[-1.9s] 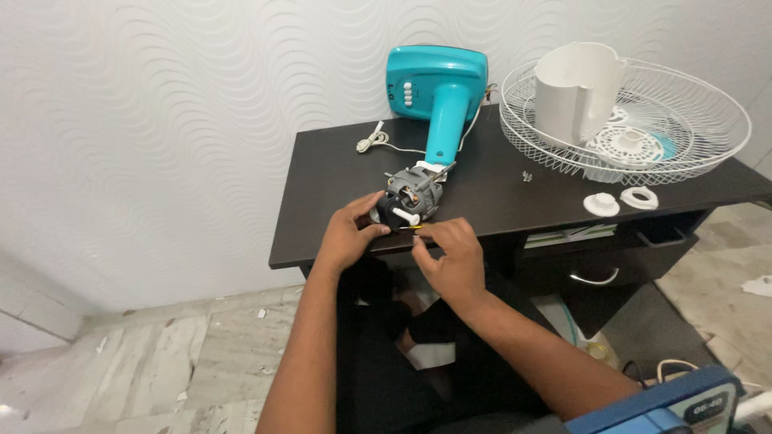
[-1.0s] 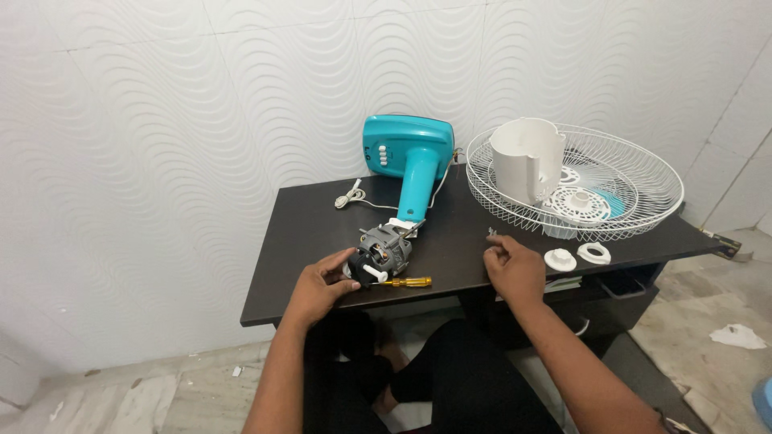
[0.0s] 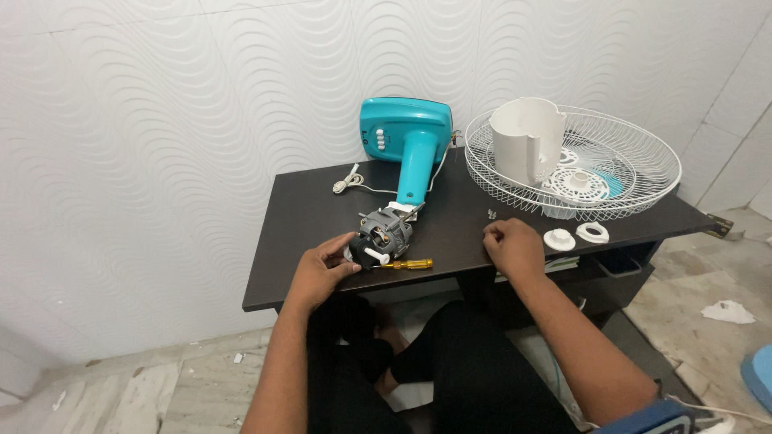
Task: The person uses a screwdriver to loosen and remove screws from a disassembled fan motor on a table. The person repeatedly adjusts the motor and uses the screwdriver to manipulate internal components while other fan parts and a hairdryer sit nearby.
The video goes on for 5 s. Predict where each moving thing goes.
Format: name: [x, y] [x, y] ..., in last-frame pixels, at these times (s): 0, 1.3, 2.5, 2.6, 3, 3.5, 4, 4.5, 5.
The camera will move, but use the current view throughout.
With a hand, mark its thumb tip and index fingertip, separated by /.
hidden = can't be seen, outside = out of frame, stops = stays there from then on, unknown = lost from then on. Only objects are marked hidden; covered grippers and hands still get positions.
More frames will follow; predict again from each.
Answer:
right hand: [489, 237]/[488, 233] [466, 257]/[480, 239] [478, 250]/[489, 233] [478, 247]/[488, 230] [481, 243]/[489, 227] [490, 259]/[495, 239] [468, 270]/[474, 265] [411, 281]/[411, 265] [423, 256]/[422, 255]

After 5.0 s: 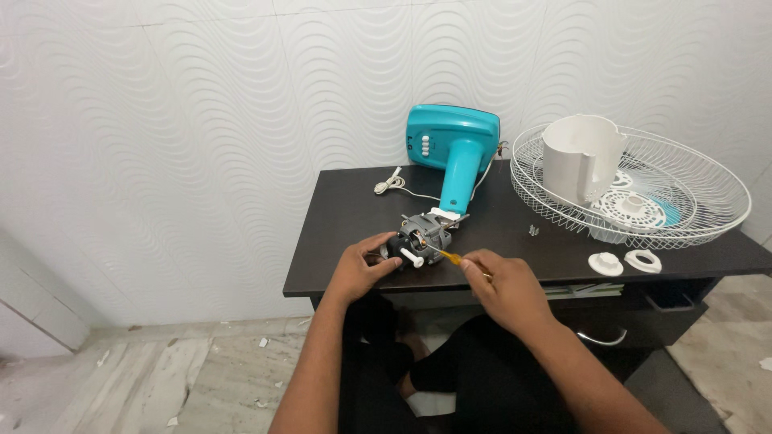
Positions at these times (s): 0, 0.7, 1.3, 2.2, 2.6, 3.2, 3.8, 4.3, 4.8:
yellow-handled screwdriver: [454, 258] [431, 253] [430, 255] [424, 255] [426, 257] [429, 252] [432, 252] [417, 247] [414, 248]
right hand: [465, 263]/[464, 262] [445, 250]/[443, 277] [442, 251]/[442, 279] [429, 259]/[434, 260] [426, 259]/[432, 257] [430, 250]/[437, 252] [426, 258]/[427, 244] [421, 257]/[419, 245] [421, 259]/[416, 247]

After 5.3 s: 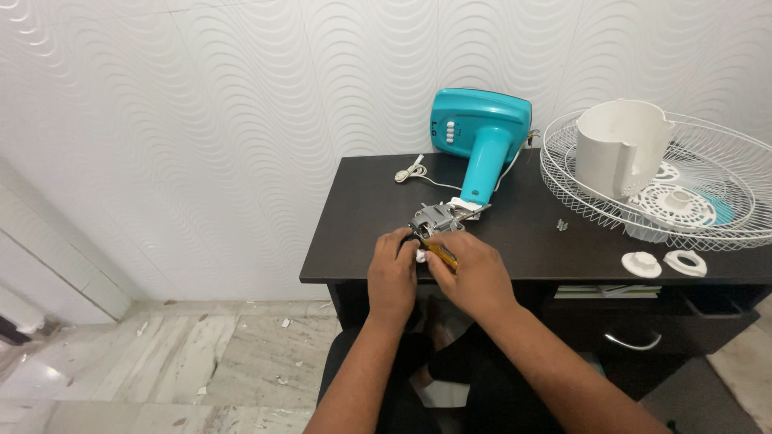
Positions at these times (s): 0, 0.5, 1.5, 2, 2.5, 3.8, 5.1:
yellow-handled screwdriver: [438, 252] [433, 201] [427, 203] [428, 204] [434, 213] [437, 250] [441, 249]
left hand: [413, 252]/[415, 241] [414, 251]/[416, 245] [410, 258]/[408, 223] stops
right hand: [428, 255]/[431, 239] [425, 257]/[422, 210] [425, 257]/[422, 215] [427, 258]/[420, 215] [433, 237]/[425, 216] [436, 251]/[435, 249] [437, 251]/[442, 242]

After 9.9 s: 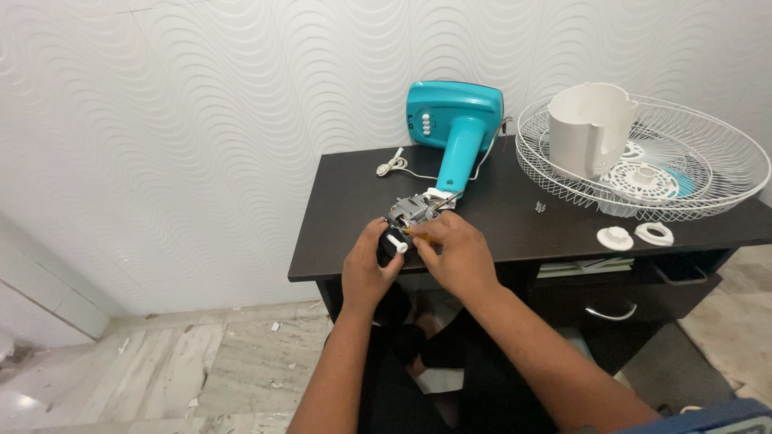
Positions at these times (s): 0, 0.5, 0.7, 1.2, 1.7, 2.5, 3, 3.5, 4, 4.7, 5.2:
yellow-handled screwdriver: [419, 235] [419, 236] [421, 237] [422, 236] [421, 236] [427, 231] [420, 209] [409, 187] [405, 183] [391, 181] [368, 183]
grey metal fan motor: [408, 217] [407, 217] [409, 217] [408, 217] [407, 217] [408, 219] [407, 226] [405, 229] [404, 231] stops
right hand: [415, 240]/[413, 230] [413, 243]/[412, 229] [415, 236]/[418, 229] [416, 240]/[414, 228] [414, 241]/[414, 227] [420, 228]/[425, 225] [414, 208]/[418, 206] [392, 199]/[415, 171] [389, 195]/[409, 148] [381, 193]/[390, 141] [361, 202]/[349, 152]

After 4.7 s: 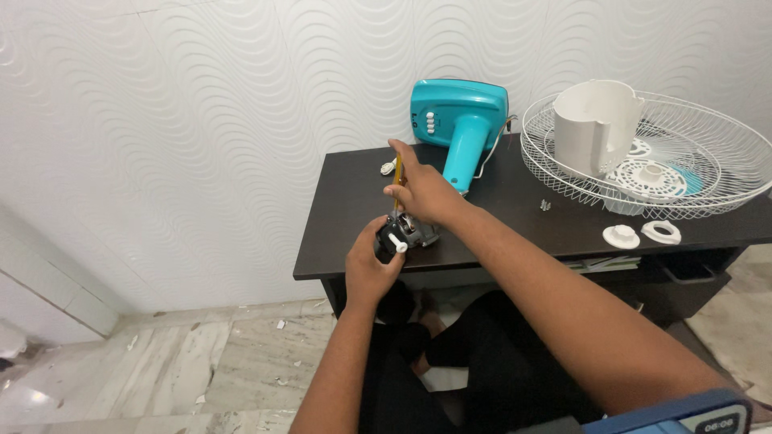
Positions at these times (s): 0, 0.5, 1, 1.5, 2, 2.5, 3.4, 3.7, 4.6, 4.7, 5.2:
yellow-handled screwdriver: [398, 178] [375, 181] [372, 181] [381, 181] [399, 191] [396, 228] [389, 233] [395, 229] [404, 226] [403, 225] [399, 233]
grey metal fan motor: [409, 230] [409, 233] [411, 233] [412, 235] [401, 223] [402, 215] [399, 240] [402, 230] [405, 214] [404, 213] [408, 222]
right hand: [388, 190]/[397, 139] [368, 199]/[356, 150] [368, 199]/[358, 152] [374, 195]/[375, 155] [404, 210]/[408, 200] [400, 233]/[394, 222] [405, 236]/[405, 213] [403, 237]/[402, 217] [405, 237]/[403, 217] [404, 234]/[404, 217] [410, 241]/[401, 220]

